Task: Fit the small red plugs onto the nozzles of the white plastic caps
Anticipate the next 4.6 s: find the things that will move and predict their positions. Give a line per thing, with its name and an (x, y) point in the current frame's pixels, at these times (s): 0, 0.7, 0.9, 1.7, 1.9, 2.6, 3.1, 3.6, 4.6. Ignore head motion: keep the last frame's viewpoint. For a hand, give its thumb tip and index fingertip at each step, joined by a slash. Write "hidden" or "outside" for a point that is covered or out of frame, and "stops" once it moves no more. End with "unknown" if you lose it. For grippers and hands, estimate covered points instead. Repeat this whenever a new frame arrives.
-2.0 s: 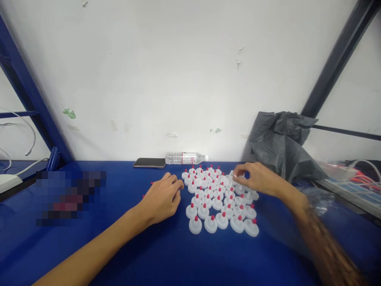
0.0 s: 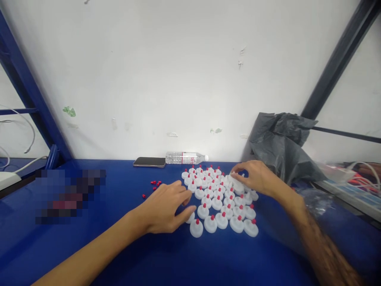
white plastic nozzle cap: (190, 217) (199, 195) (202, 179) hidden hidden hidden hidden hidden hidden
white plastic nozzle cap: (196, 229) (196, 229) (196, 229) hidden hidden (231, 166) (226, 176) (188, 202) (188, 202)
white plastic nozzle cap: (192, 187) (192, 187) (192, 187) (192, 187) (192, 187) (192, 187) (192, 187) (192, 187) (183, 183)
left hand: (191, 206)/(184, 208) (195, 195)/(189, 204) (190, 184)/(178, 201) unknown
right hand: (233, 172)/(232, 174) (195, 202)/(188, 195) (208, 183)/(203, 176) unknown

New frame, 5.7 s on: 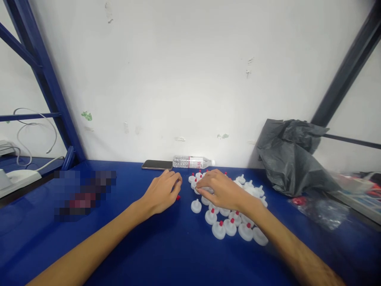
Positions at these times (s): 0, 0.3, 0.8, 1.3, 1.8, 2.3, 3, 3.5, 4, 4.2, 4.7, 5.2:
white plastic nozzle cap: (198, 188) (194, 187) (193, 186) (200, 179) (193, 196) stops
white plastic nozzle cap: hidden hidden hidden hidden (205, 181) (198, 184) (214, 170) (213, 178) hidden hidden hidden hidden
white plastic nozzle cap: hidden hidden hidden hidden hidden hidden hidden hidden hidden (193, 181) (192, 185) (208, 170)
left hand: (179, 182)/(180, 187) (187, 186)/(185, 189) (187, 180)/(188, 190) (166, 167)/(161, 175) (172, 189)/(173, 191) (190, 187)/(186, 187) (170, 170)/(165, 180) (171, 185)/(170, 190) (177, 179)/(177, 185) (187, 187)/(188, 181) (195, 184)/(188, 176) (179, 172)/(170, 188)
right hand: (198, 191)/(196, 192) (195, 189)/(190, 188) (190, 191)/(186, 183) (200, 179)/(197, 179) (204, 178)/(203, 176) (196, 186)/(193, 185) (210, 171)/(210, 170) (208, 178)/(209, 182) unknown

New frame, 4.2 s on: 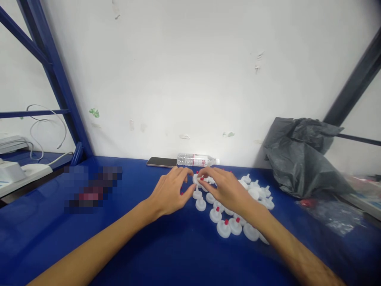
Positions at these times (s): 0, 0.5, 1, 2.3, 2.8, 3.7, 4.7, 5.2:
white plastic nozzle cap: (198, 179) (196, 183) (213, 168) hidden hidden hidden hidden hidden
white plastic nozzle cap: hidden hidden hidden (216, 172) (190, 182) (199, 181) (221, 178) hidden
left hand: (192, 184)/(192, 179) (199, 182)/(193, 173) (184, 169)/(175, 185) (178, 178)/(185, 181) (191, 186)/(197, 176) (193, 181)/(189, 185) (177, 180)/(177, 185) (176, 181)/(179, 186)
right hand: (200, 181)/(198, 179) (195, 190)/(193, 177) (212, 172)/(206, 165) (219, 169)/(218, 171) (194, 187)/(191, 181) (197, 185)/(196, 177) (220, 177)/(219, 178) (207, 184)/(206, 185)

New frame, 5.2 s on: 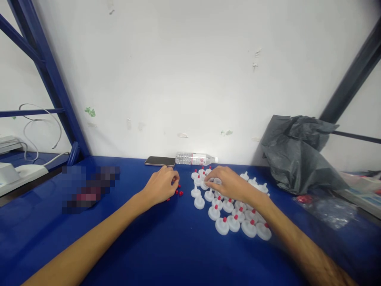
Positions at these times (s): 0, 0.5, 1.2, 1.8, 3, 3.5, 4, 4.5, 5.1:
white plastic nozzle cap: (205, 184) (201, 184) (196, 185) (204, 176) hidden hidden hidden hidden hidden
white plastic nozzle cap: hidden hidden hidden hidden (197, 178) (193, 180) (214, 167) hidden hidden
left hand: (175, 180)/(177, 184) (175, 179)/(176, 185) (190, 183)/(188, 187) (175, 172)/(174, 180) (186, 176)/(184, 177) (190, 174)/(182, 186) (177, 168)/(172, 177) (175, 179)/(179, 179) (173, 179)/(178, 180)
right hand: (206, 182)/(205, 183) (201, 187)/(193, 184) (195, 192)/(197, 189) (205, 176)/(199, 177) (197, 183)/(191, 177) (193, 184)/(190, 182) (219, 163)/(214, 163) (207, 177)/(200, 178) (209, 173)/(202, 175)

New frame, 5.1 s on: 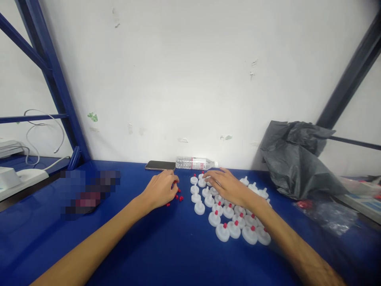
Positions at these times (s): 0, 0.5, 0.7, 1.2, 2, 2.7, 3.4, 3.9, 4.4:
white plastic nozzle cap: hidden (211, 177) (212, 175) (196, 187) (205, 168) hidden hidden hidden hidden
left hand: (174, 184)/(178, 185) (173, 185)/(177, 187) (173, 186)/(176, 190) (190, 186)/(187, 190) (183, 171)/(177, 183) (173, 178)/(177, 182) (174, 184)/(176, 190) (174, 177)/(178, 178) (185, 181)/(182, 185)
right hand: (209, 178)/(202, 180) (211, 177)/(207, 181) (210, 175)/(205, 174) (196, 192)/(192, 185) (211, 172)/(205, 174) (211, 177)/(210, 183) (209, 176)/(205, 179) (189, 181)/(187, 180) (191, 186)/(187, 187)

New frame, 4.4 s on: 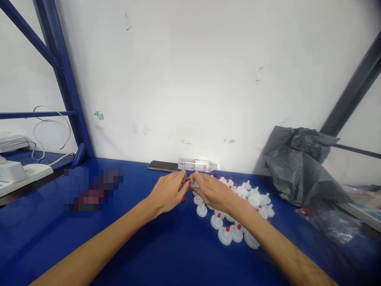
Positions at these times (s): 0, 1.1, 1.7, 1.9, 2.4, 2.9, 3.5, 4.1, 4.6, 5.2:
white plastic nozzle cap: hidden hidden (205, 178) (207, 174) (195, 183) (214, 165) hidden hidden hidden hidden
white plastic nozzle cap: hidden hidden hidden hidden hidden hidden hidden hidden (211, 171) (193, 182)
left hand: (188, 182)/(184, 186) (177, 182)/(180, 185) (176, 186)/(177, 192) (178, 178)/(181, 183) (189, 180)/(188, 188) (171, 165)/(170, 174) (176, 182)/(180, 185) (175, 185)/(180, 188) (177, 181)/(179, 188) (187, 180)/(183, 189)
right hand: (194, 187)/(190, 188) (196, 184)/(192, 177) (203, 176)/(201, 177) (203, 176)/(202, 174) (194, 188)/(195, 185) (214, 165)/(208, 165) (208, 175)/(203, 171) (209, 174)/(203, 170) (211, 170)/(208, 170) (194, 186)/(193, 187)

